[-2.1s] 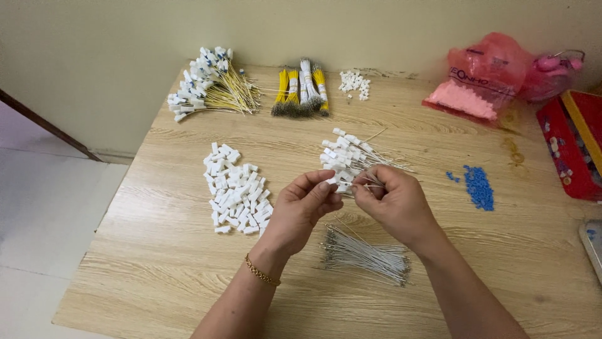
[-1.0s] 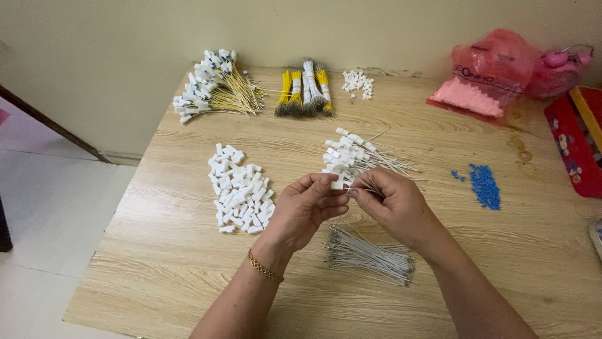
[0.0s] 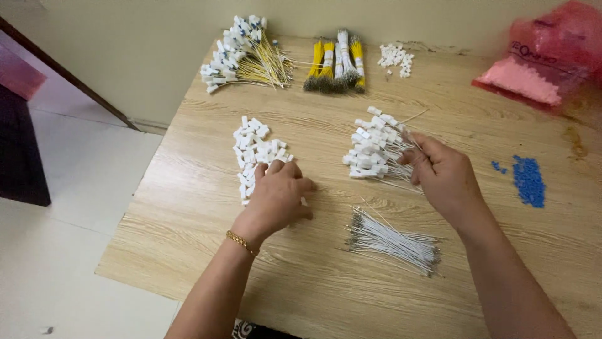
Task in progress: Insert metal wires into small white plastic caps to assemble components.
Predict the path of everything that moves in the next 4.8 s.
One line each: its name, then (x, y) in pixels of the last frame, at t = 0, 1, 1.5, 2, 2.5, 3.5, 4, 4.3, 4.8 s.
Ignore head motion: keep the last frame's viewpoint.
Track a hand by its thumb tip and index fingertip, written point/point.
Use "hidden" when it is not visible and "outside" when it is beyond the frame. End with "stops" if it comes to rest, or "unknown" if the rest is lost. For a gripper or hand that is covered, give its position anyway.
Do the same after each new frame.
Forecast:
small bunch of white wires: (414, 147) (423, 161) (416, 164) (414, 165) (404, 158) (417, 151) (420, 151) (417, 156) (414, 154)
white plastic cap: hidden (372, 143) (374, 150) (380, 155) hidden hidden hidden hidden hidden
left hand: (311, 216)/(310, 192) (365, 140)/(373, 146) (356, 137)/(362, 146) (366, 141)/(365, 153) (364, 154)/(355, 140) (291, 168)/(294, 161) (370, 137)/(366, 124) (371, 140)/(369, 129) (372, 143)/(372, 134)
right hand: (410, 153)/(403, 139) (405, 165)/(400, 160) (398, 169)/(398, 166) (396, 165)/(394, 164) (391, 162)/(390, 163) (405, 152)/(400, 145) (403, 156)/(403, 152) (400, 158)/(403, 155) (404, 155)/(398, 152)

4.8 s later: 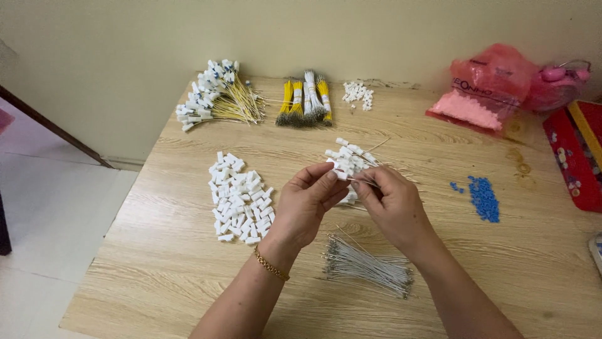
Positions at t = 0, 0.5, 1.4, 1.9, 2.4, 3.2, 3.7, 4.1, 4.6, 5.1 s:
small bunch of white wires: (367, 183) (358, 178) (369, 177) (370, 181) (367, 182) (357, 184) (359, 170) (363, 176) (361, 183) (362, 187)
white plastic cap: hidden hidden hidden (339, 177) (342, 179) (339, 178) (316, 169) stops
left hand: (330, 175)/(330, 166) (336, 182)/(324, 161) (338, 180)/(341, 169) (330, 172)/(336, 170) (331, 173)/(337, 173) (332, 175)/(332, 177) (259, 185)/(255, 181) (306, 179)/(309, 171) (329, 185)/(336, 171) (332, 185)/(335, 176)
right hand: (358, 185)/(353, 182) (353, 182)/(347, 181) (361, 182)/(357, 178) (359, 188)/(357, 181) (359, 189)/(356, 184) (352, 189)/(346, 185) (356, 176)/(352, 170) (358, 186)/(352, 176) (363, 190)/(358, 184) (362, 190)/(355, 188)

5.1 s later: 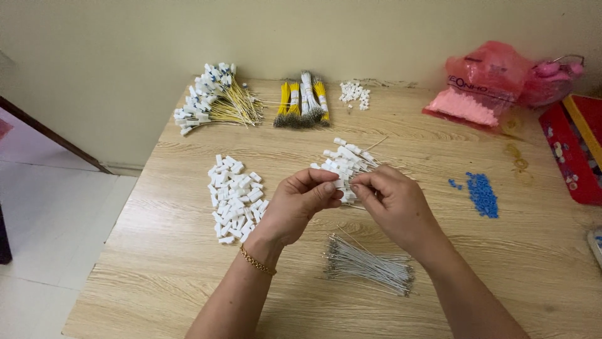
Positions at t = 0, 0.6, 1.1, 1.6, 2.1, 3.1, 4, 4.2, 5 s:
thick bunch of white wires: hidden hidden hidden hidden hidden (364, 264) (344, 191) (353, 182) (358, 197)
left hand: (330, 185)/(333, 176) (331, 184)/(333, 176) (327, 175)/(329, 168) (329, 179)/(329, 173) (331, 184)/(333, 179) (277, 186)/(274, 175) (307, 201)/(313, 193) (314, 204)/(320, 197) (317, 182)/(321, 172)
right hand: (359, 190)/(352, 188) (357, 187)/(354, 186) (352, 183)/(350, 186) (348, 190)/(347, 189) (345, 195)/(346, 196) (356, 276)/(370, 265) (336, 205)/(345, 188) (352, 194)/(364, 186) (356, 207)/(357, 205)

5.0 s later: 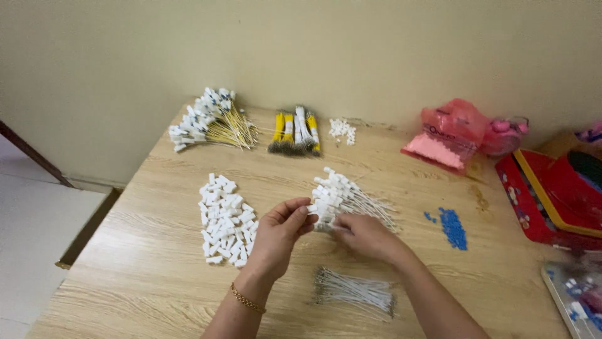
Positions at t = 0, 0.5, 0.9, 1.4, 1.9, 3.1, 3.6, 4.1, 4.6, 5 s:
thick bunch of white wires: (339, 227) (352, 201) (358, 211) (354, 214) (347, 216) (357, 219) (352, 221) (347, 221) (351, 222) (352, 222)
white plastic cap: (311, 209) (318, 203) (322, 209) (325, 214) stops
left hand: (303, 210)/(307, 201) (308, 205)/(312, 198) (311, 207)/(317, 199) (314, 210)/(320, 206) (317, 213)/(320, 209) (249, 232)/(250, 226) (278, 244)/(282, 234) (285, 237)/(286, 230) (324, 221)/(327, 217) (321, 215)/(324, 215)
right hand: (337, 236)/(338, 235) (343, 212)/(344, 210) (348, 216)/(346, 211) (339, 221)/(340, 218) (337, 224)/(336, 224) (351, 226)/(353, 220) (346, 225)/(346, 223) (342, 227)/(342, 226) stops

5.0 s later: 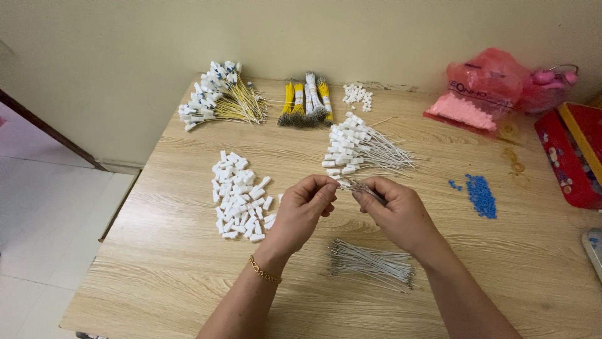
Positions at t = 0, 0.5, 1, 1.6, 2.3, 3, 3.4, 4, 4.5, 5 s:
thick bunch of white wires: (367, 191) (374, 184) (366, 191) (363, 193) (414, 168) (364, 191) (360, 195) (369, 191) stops
left hand: (332, 186)/(336, 184) (333, 189)/(339, 179) (323, 186)/(333, 187) (331, 184)/(330, 190) (322, 187)/(319, 174) (336, 199)/(335, 188) (336, 194)/(339, 192) (328, 192)/(334, 178) (330, 196)/(332, 181) (335, 190)/(340, 187)
right hand: (358, 195)/(355, 198) (360, 193)/(356, 185) (352, 201)/(351, 196) (354, 199)/(349, 196) (410, 167)/(408, 168) (358, 196)/(357, 198) (356, 197)/(354, 200) (358, 196)/(354, 194) (360, 196)/(360, 187) (357, 200)/(357, 193)

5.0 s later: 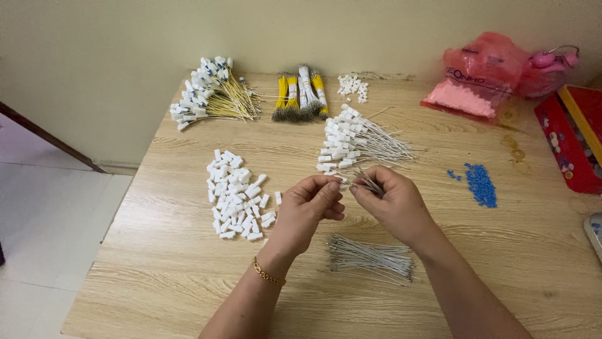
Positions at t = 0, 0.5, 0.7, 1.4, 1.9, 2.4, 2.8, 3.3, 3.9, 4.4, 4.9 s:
thick bunch of white wires: (370, 183) (370, 181) (371, 182) (364, 185) (353, 172) (361, 168) (359, 176) (367, 177) (364, 179) (358, 176) (355, 177)
left hand: (333, 183)/(338, 180) (325, 176)/(336, 182) (321, 172)/(334, 179) (323, 171)/(330, 180) (289, 171)/(281, 161) (288, 167)/(290, 160) (342, 181)/(343, 176) (333, 179)/(338, 179) (318, 173)/(322, 165) (325, 174)/(327, 165) (329, 179)/(331, 172)
right hand: (355, 192)/(355, 185) (357, 189)/(358, 189) (356, 193)/(356, 189) (350, 192)/(350, 191) (353, 178)/(356, 185) (355, 175)/(352, 173) (364, 180)/(357, 187) (352, 182)/(351, 180) (354, 186)/(354, 190) (352, 182)/(351, 184) (348, 183)/(353, 190)

